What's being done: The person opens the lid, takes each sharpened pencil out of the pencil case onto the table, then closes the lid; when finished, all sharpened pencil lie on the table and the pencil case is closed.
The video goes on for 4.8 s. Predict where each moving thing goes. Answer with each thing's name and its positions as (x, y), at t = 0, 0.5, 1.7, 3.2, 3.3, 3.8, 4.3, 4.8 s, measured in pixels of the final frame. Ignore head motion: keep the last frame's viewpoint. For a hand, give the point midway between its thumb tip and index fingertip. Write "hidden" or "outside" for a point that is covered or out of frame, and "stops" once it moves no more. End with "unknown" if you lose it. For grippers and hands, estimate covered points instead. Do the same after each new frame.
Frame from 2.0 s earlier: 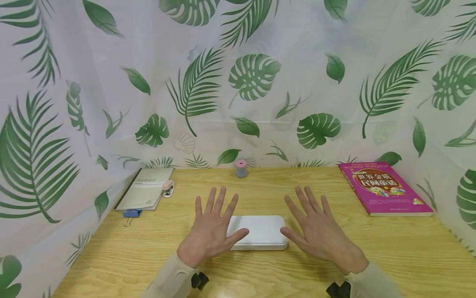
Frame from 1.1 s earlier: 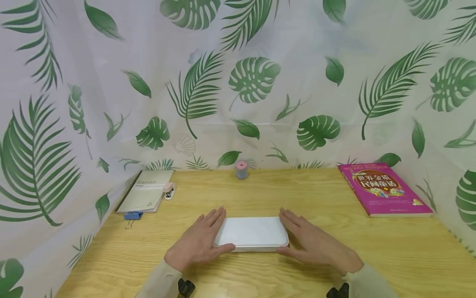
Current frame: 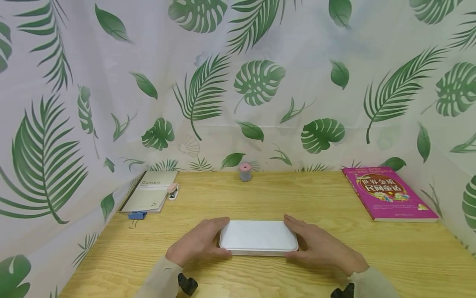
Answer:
white plastic pencil case: (258, 237) (259, 237) (260, 237) (260, 229) (260, 229) (260, 226) (259, 224) (258, 223)
left hand: (240, 232) (239, 228) (242, 233) (238, 219) (237, 219) (240, 223) stops
right hand: (287, 228) (288, 229) (291, 226) (297, 195) (297, 194) (294, 194) (293, 195) (290, 195)

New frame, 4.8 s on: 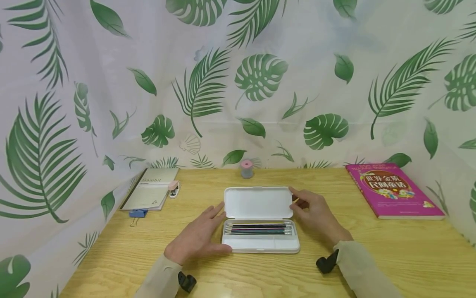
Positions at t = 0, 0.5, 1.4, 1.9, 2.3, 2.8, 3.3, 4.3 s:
right hand: (292, 193) (292, 193) (289, 196) (288, 196) (289, 196) (288, 196) (290, 195) (284, 221)

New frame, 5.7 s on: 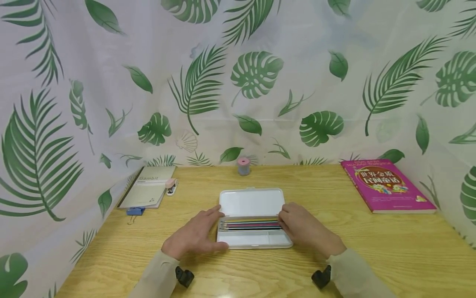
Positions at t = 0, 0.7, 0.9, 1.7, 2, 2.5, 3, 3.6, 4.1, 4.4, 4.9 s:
black pencil: hidden (254, 227) (257, 225) (258, 227) (273, 217) (332, 200) (342, 207) stops
right hand: (284, 218) (283, 223) (284, 222) (287, 217) (302, 211) (351, 204) (362, 211) (359, 214) (361, 211) (350, 204) (305, 204)

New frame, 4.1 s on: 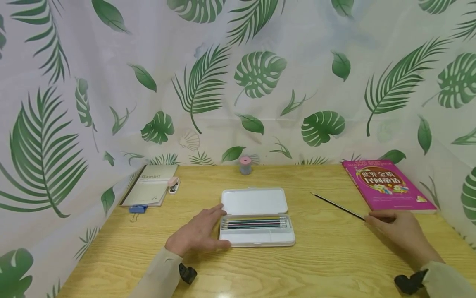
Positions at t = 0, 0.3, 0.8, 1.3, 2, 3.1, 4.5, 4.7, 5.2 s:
teal pencil: hidden hidden hidden hidden (254, 227) (257, 227) (316, 212) (337, 210) (341, 210)
right hand: (362, 211) (352, 203) (307, 203) (287, 213) (282, 219) (286, 221) (341, 213) (356, 215) (362, 218)

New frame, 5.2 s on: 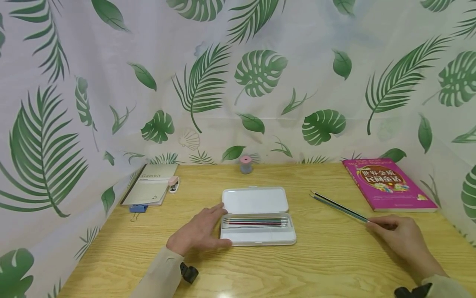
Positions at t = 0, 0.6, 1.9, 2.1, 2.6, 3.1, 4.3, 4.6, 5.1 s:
right hand: (362, 216) (362, 220) (305, 211) (293, 213) (282, 219) (281, 217) (286, 219) (287, 220) (294, 218)

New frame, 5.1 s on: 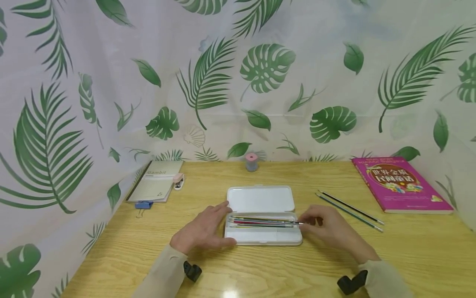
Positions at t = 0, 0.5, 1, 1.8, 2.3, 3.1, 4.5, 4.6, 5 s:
black and silver striped pencil: (269, 221) (298, 218) (345, 214) stops
right hand: (300, 218) (326, 218) (364, 219) (366, 225) (366, 225) (344, 214) (287, 218) stops

